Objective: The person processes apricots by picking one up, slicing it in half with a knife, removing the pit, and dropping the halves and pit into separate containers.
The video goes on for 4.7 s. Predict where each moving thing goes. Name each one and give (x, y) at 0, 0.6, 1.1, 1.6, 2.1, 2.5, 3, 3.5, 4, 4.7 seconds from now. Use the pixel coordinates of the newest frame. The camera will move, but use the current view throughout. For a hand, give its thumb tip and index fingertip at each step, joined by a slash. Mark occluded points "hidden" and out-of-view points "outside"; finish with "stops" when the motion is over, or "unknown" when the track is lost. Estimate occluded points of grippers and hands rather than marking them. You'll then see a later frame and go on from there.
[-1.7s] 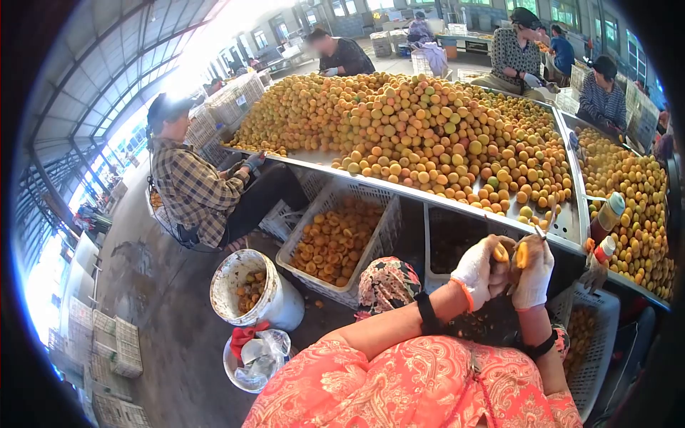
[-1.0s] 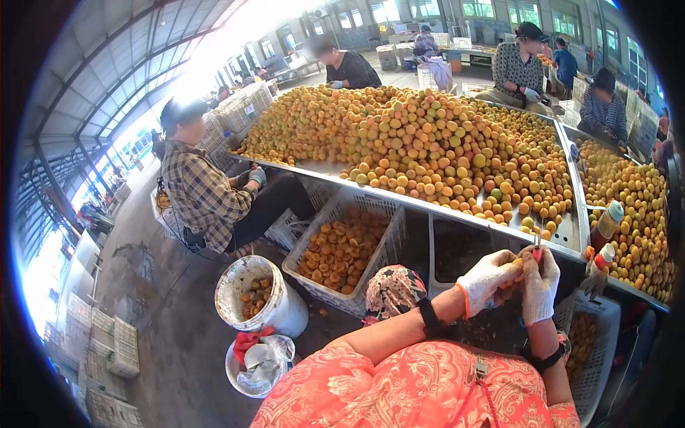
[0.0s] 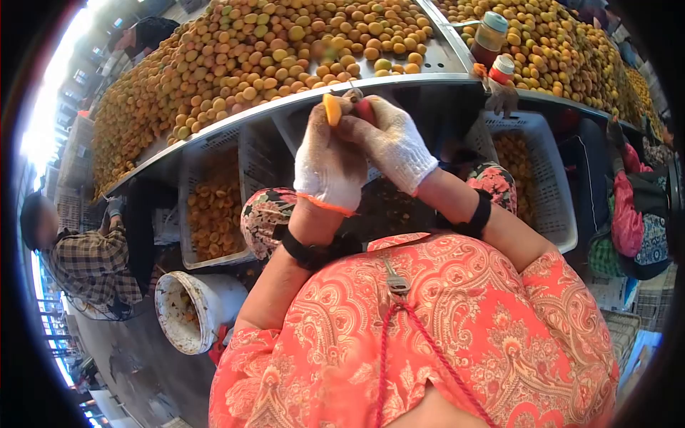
red-handled curved knife: (358, 97) (379, 89) (410, 76) (457, 89) (454, 109) (438, 113) (424, 101) (399, 120) (419, 91) (391, 98)
orange apricot, halved: (334, 109) (355, 132) (350, 132) (351, 133) (346, 134) (358, 132) (332, 132) (330, 146) (344, 135) hidden
left hand: (314, 111)/(336, 102) (348, 118)/(364, 122) (340, 121)/(358, 113) (355, 128)/(360, 114) (358, 132)/(363, 116) (375, 143)/(381, 135) (348, 145)/(338, 125) (333, 128)/(351, 118) (333, 112)/(356, 120) (223, 151)/(225, 148)
right hand: (345, 121)/(349, 120) (367, 113)/(363, 113) (395, 91)/(387, 93) (398, 85)/(396, 86) (391, 96)/(387, 101) (412, 132)/(405, 111) (400, 87)/(396, 103) (393, 92)/(372, 101) (386, 80)/(379, 86) (359, 108)/(367, 116)

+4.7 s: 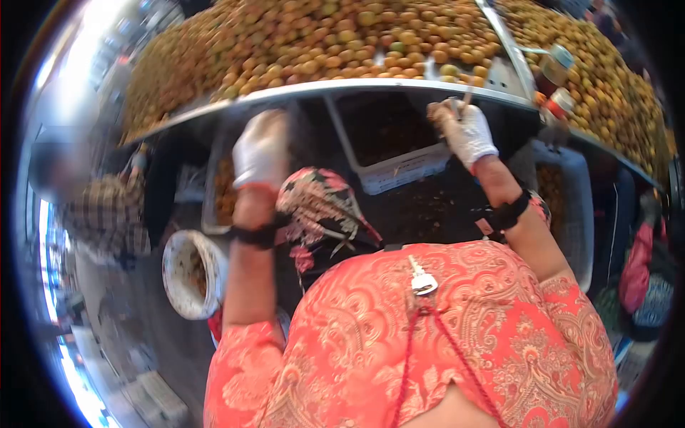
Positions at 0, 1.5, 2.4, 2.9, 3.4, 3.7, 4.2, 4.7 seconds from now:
red-handled curved knife: (463, 107) (510, 126) (505, 132) (491, 139) (485, 140) (487, 142) (485, 130) (486, 117)
orange apricot: hidden hidden (492, 92) (469, 94) (467, 94) (477, 95) (474, 87) (462, 79)
left hand: (280, 120)/(282, 116) (481, 80)/(477, 72) (503, 111)/(495, 77) (481, 115)/(463, 78) (476, 108)/(466, 79) (486, 110)/(473, 73) (472, 79)/(468, 71) (464, 99)/(455, 67)
right hand: (431, 109)/(435, 119) (507, 131)/(502, 136) (505, 143)/(502, 151) (489, 154)/(490, 156) (481, 155)/(487, 158) (479, 157)/(486, 159) (479, 141)/(487, 139) (476, 132)/(462, 123)

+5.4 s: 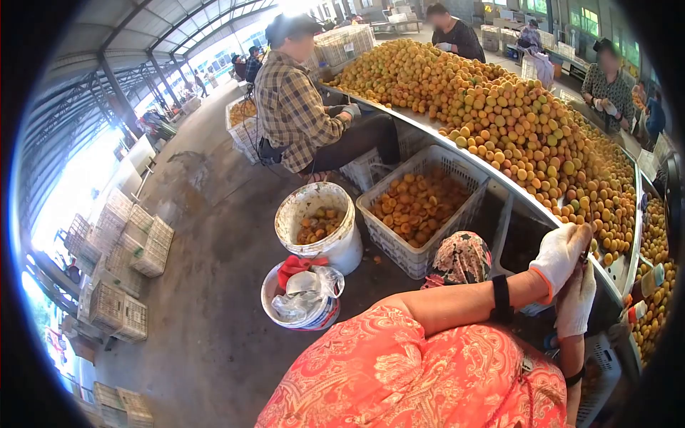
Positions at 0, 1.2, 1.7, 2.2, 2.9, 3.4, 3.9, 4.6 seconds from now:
red-handled curved knife: (585, 257) (589, 263) (615, 256) (622, 252) (613, 251) (617, 262) (601, 279) (601, 276)
orange apricot: (586, 230) hidden (599, 267) (602, 268) hidden hidden hidden (578, 293)
left hand: (588, 231)/(583, 244) (583, 227)/(579, 238) (599, 269)/(595, 256) (600, 276)/(593, 272) (587, 246)/(599, 254) (591, 249)/(602, 261) (589, 273)/(590, 298) (591, 262)/(594, 275)
right hand: (580, 262)/(572, 256) (587, 267)/(582, 259) (621, 254)/(612, 251) (616, 258)/(615, 248) (603, 256)/(604, 262) (610, 269)/(614, 276) (598, 290)/(603, 292) (597, 276)/(597, 273)

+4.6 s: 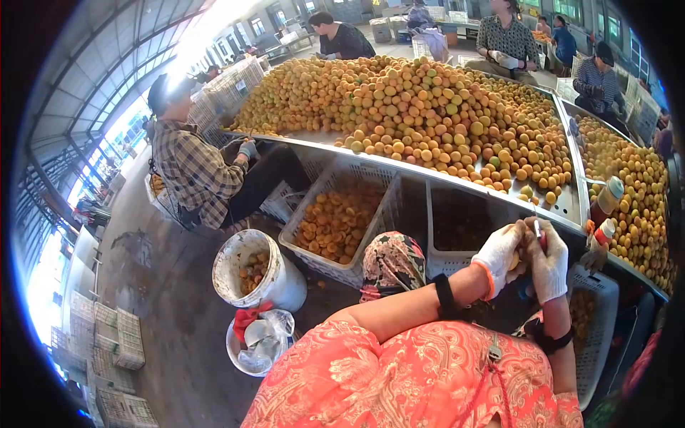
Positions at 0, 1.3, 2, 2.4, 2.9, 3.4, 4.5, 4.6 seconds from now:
red-handled curved knife: (537, 230) (606, 243) (593, 261) (576, 249) (555, 241) (558, 249) (553, 234) (553, 229)
orange apricot: (516, 257) (531, 241) (525, 247) hidden hidden hidden hidden hidden
yellow-orange apricot: hidden hidden hidden hidden hidden hidden (508, 146) (517, 164)
left hand: (520, 220)/(529, 231) (537, 248)/(543, 231) (538, 252)/(540, 238) (522, 227)/(523, 216) (486, 215)/(471, 227) (383, 180)/(373, 182) (510, 150)/(511, 142) (517, 166)/(517, 157)
right hand: (532, 233)/(531, 228) (593, 230)/(581, 231) (579, 230)/(565, 256) (567, 220)/(555, 235) (541, 219)/(531, 233) (542, 238)/(539, 244) (546, 242)/(543, 242) (547, 238)/(545, 236)

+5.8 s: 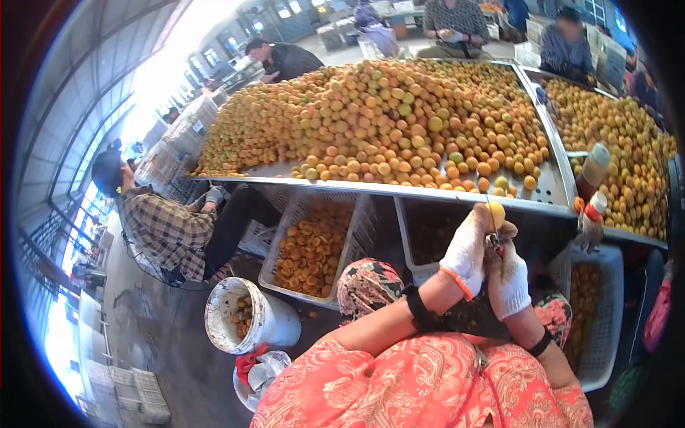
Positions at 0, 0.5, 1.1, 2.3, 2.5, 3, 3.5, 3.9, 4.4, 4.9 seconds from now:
red-handled curved knife: (496, 240) (508, 244) (497, 247) (545, 228) (549, 225) (529, 230) (548, 227) (592, 243) (579, 266) (580, 262)
yellow-orange apricot: (492, 216) (498, 217) (491, 220) (517, 247) (522, 253) (513, 249) (505, 246) (501, 251) (502, 261) (499, 270)
left hand: (483, 205)/(498, 213) (501, 225)/(501, 206) (476, 209)/(490, 217) (518, 246)/(520, 261) (523, 247)/(524, 255) (507, 231)/(528, 237) (486, 219)/(513, 238) (493, 226)/(515, 241) (502, 235)/(511, 251) (508, 248)/(518, 248)
right hand: (492, 248)/(494, 234) (500, 253)/(496, 258) (498, 257)/(498, 254) (535, 235)/(530, 241) (538, 228)/(532, 234) (518, 239)/(526, 241) (533, 235)/(531, 239) (565, 237)/(559, 236) (548, 243)/(537, 254) (567, 232)/(553, 260)

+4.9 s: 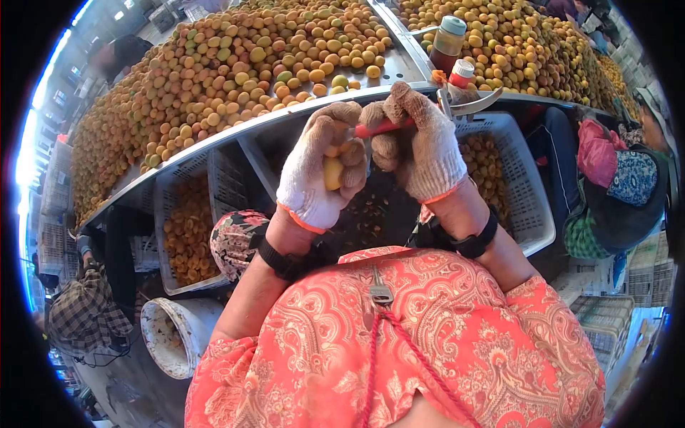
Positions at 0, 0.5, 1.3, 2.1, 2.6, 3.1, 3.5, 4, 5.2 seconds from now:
red-handled curved knife: (441, 110) (393, 109) (370, 132) (368, 138) (348, 111) (349, 126) (351, 123) (357, 123) (358, 140)
yellow apricot with dark spot: hidden hidden hidden hidden (293, 81) (312, 107) (320, 118) (328, 131) (320, 107)
left hand: (332, 128)/(348, 124) (298, 119)/(291, 121) (215, 90)/(211, 78) (246, 75)/(241, 69) (286, 87)/(291, 69) (319, 125)/(313, 85) (327, 141)/(326, 93) (333, 153)/(336, 115) (321, 117)/(320, 85)
right hand: (405, 81)/(400, 119) (365, 88)/(353, 106) (353, 138)/(353, 146) (358, 147)/(357, 154) (347, 125)/(354, 132) (344, 143)/(352, 148) (349, 137)/(354, 151) (351, 135)/(362, 137) (350, 154)/(360, 157)

